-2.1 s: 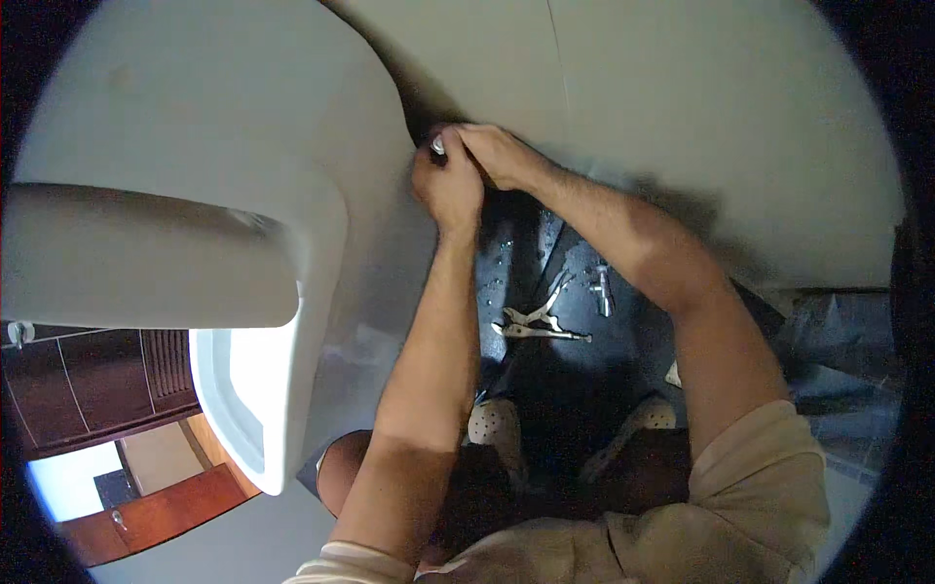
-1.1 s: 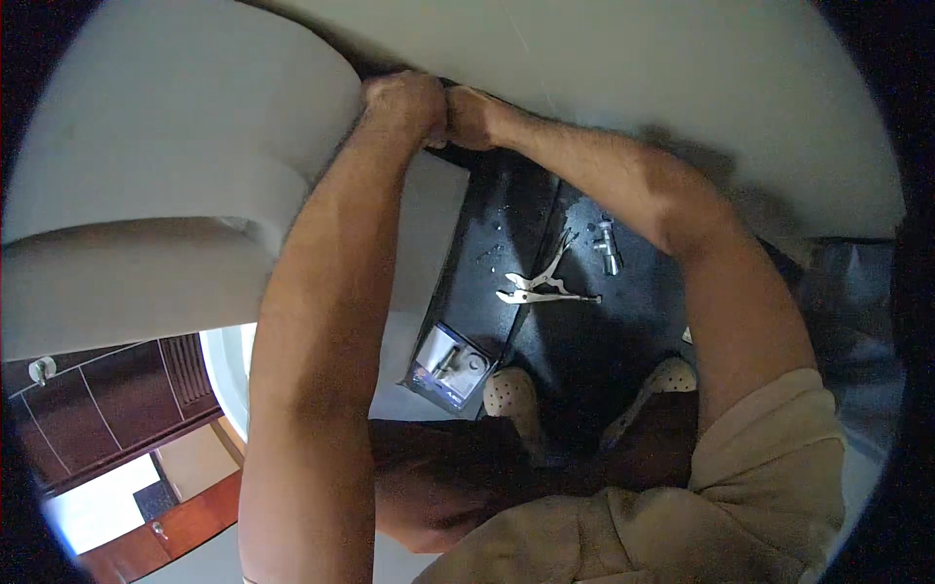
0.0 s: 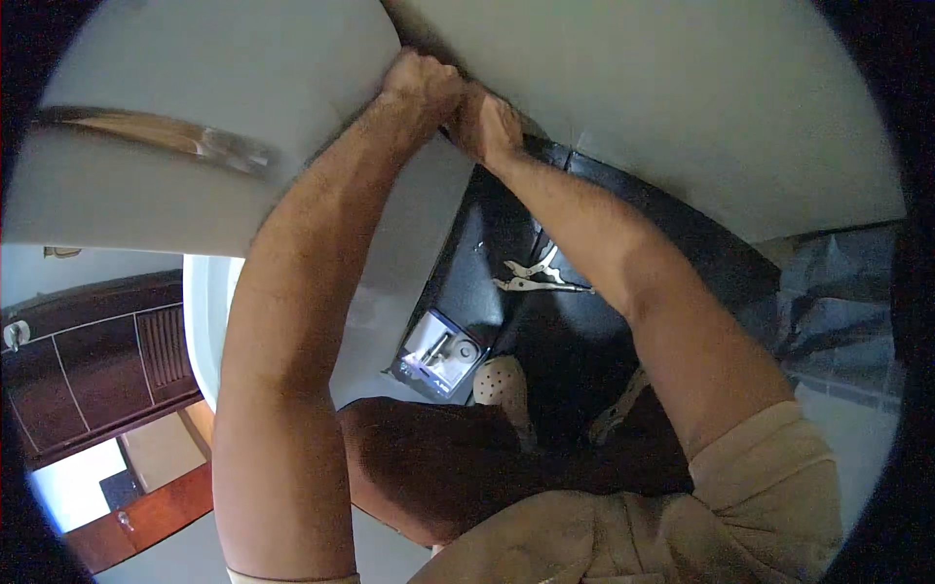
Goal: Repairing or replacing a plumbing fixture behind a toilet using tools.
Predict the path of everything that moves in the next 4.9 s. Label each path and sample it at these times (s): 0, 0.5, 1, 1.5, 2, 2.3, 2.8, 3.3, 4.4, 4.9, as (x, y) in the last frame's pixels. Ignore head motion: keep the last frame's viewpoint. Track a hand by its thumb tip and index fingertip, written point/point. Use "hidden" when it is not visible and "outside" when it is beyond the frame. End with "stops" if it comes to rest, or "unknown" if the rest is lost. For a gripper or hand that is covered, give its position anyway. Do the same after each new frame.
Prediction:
chrome angle valve: hidden hidden hidden hidden hidden hidden hidden hidden (447, 97) (466, 106)
left hand: (441, 96)/(428, 92) (441, 103)/(427, 101) (444, 101)/(438, 97) (447, 109)/(438, 109) (444, 114)/(434, 116) (447, 114)/(437, 117) (444, 111)/(435, 118) (450, 111)/(439, 112) (457, 94)/(442, 98) (462, 111)/(455, 103)
right hand: (455, 114)/(459, 107) (455, 115)/(462, 106) (462, 112)/(460, 111) (453, 117)/(442, 116) (453, 118)/(442, 117) (450, 118)/(440, 117) (458, 108)/(439, 119) (458, 112)/(433, 124) (461, 104)/(457, 108) (499, 105)/(483, 106)

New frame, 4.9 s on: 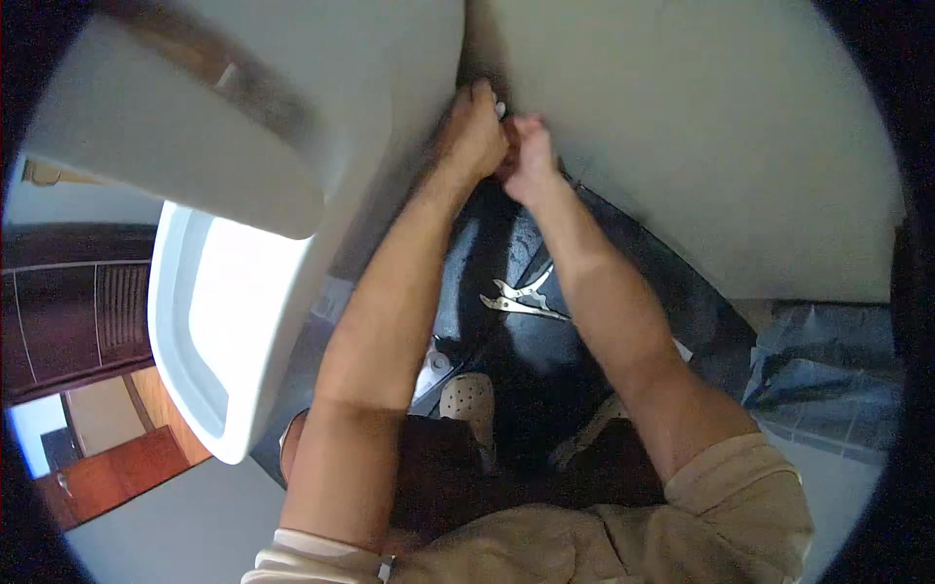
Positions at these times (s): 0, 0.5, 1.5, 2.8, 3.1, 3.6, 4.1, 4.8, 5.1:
silver locking pliers: (523, 298) (525, 300) (537, 208) (482, 149) (485, 149) (486, 147) (486, 144) (502, 155) (510, 271)
left hand: (495, 113)/(488, 103) (492, 106)/(482, 107) (485, 198)/(476, 200) (463, 193)/(452, 179) (466, 191)/(468, 196) (482, 188)/(508, 198) (493, 200)/(509, 195) (507, 219)/(527, 198) (493, 297)/(513, 279)
right hand: (528, 116)/(510, 113) (537, 319)/(541, 281) (519, 228)/(515, 206) (471, 147)/(456, 152) (475, 146)/(455, 172) (465, 159)/(462, 185) (463, 165)/(466, 184) (491, 154)/(490, 172) (462, 112)/(497, 118)

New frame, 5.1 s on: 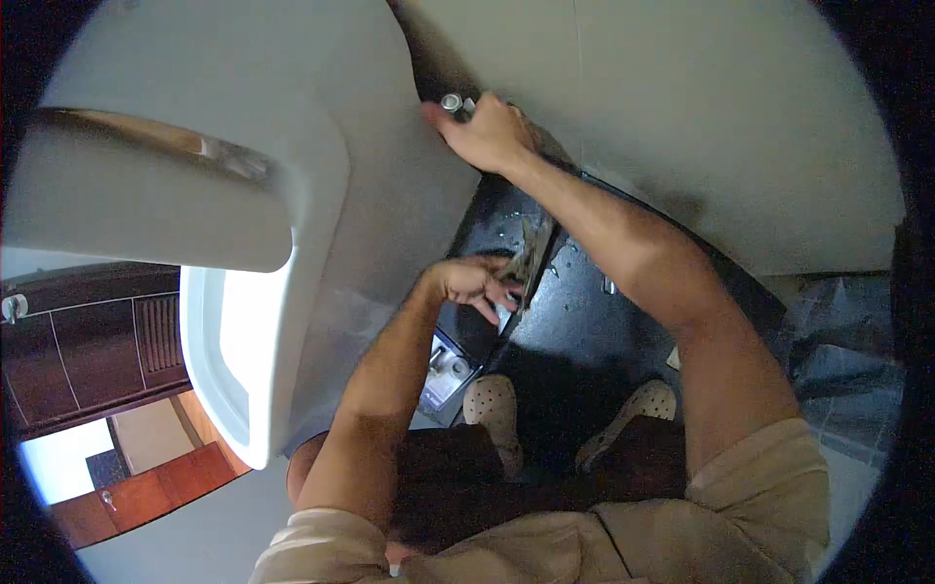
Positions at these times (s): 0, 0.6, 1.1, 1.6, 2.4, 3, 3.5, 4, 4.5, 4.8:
silver locking pliers: (519, 266) (500, 282) (503, 262) (498, 260) (489, 264) stops
left hand: (503, 294)/(524, 274) (492, 305)/(506, 299) (490, 298)/(500, 289) (471, 296)/(472, 297) (462, 270)/(467, 248) (418, 354)/(411, 311) (393, 381)/(402, 332) (392, 386)/(404, 337) (409, 389)/(420, 337) (415, 382)/(429, 336)
right hand: (431, 114)/(476, 113) (437, 97)/(458, 122) (434, 112)/(458, 117) (433, 119)/(455, 120) (438, 127)/(445, 118) (477, 163)/(478, 170) (462, 164)/(462, 148) (471, 161)/(468, 146) (460, 174)/(461, 160) (470, 171)/(471, 165)

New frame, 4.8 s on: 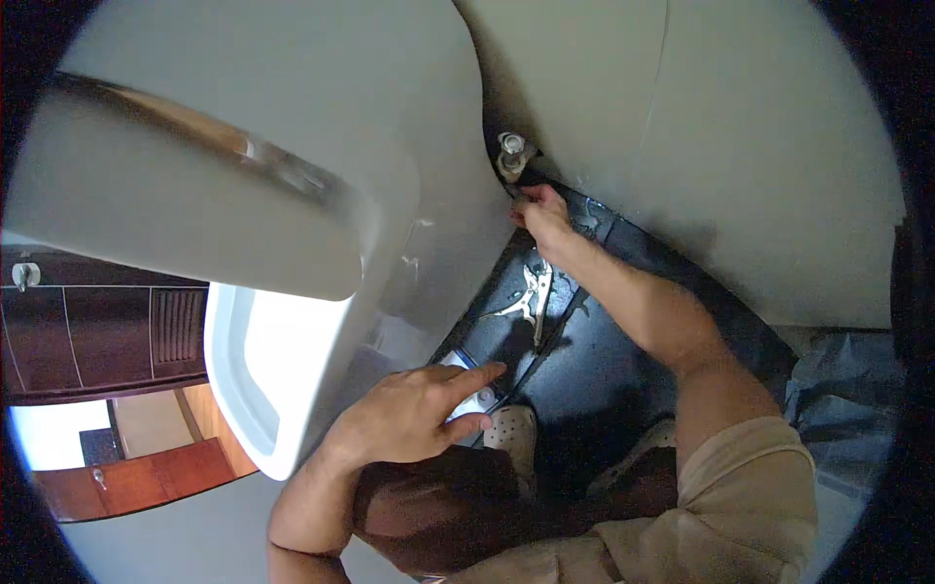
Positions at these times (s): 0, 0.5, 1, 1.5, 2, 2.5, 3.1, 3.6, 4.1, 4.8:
left hand: (480, 421)/(494, 374) (492, 395)/(497, 350) (511, 190)/(526, 186) (521, 188)/(525, 176) (537, 183)/(539, 171) (531, 190)/(529, 180) (519, 177)/(524, 160) (520, 175)/(522, 160) (510, 185)/(514, 169) (513, 195)/(522, 189)
right hand: (518, 204)/(517, 197) (516, 201)/(514, 196) (509, 177)/(501, 170) (526, 184)/(522, 179) (556, 131)/(542, 139) (496, 127)/(506, 148) (476, 136)/(482, 121) (467, 143)/(468, 120) (455, 117)/(457, 113) (451, 147)/(456, 143)

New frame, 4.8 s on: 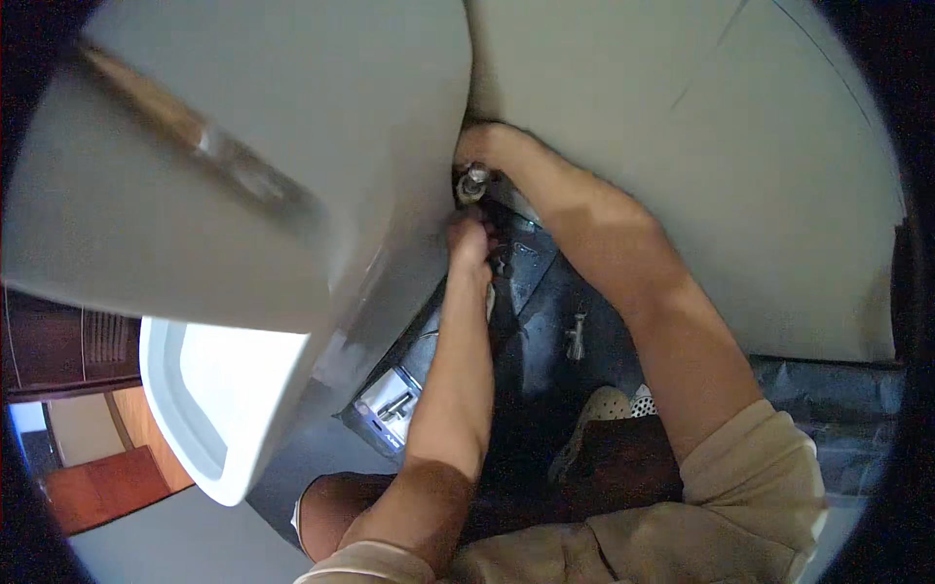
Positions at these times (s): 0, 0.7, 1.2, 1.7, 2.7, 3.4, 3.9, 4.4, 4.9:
left hand: (470, 210)/(478, 203) (479, 195)/(486, 190) (475, 168)/(485, 163) (477, 166)/(485, 159) (489, 201)/(469, 169) (484, 198)/(472, 164) (485, 194)/(471, 162) (485, 194)/(468, 164) (480, 202)/(460, 169)
right hand: (414, 153)/(418, 149) (452, 157)/(451, 163) (456, 159)/(458, 164) (472, 151)/(473, 147) (475, 155)/(466, 158) (471, 157)/(458, 158) (467, 154)/(455, 157) (472, 156)/(458, 160) (460, 157)/(447, 165)

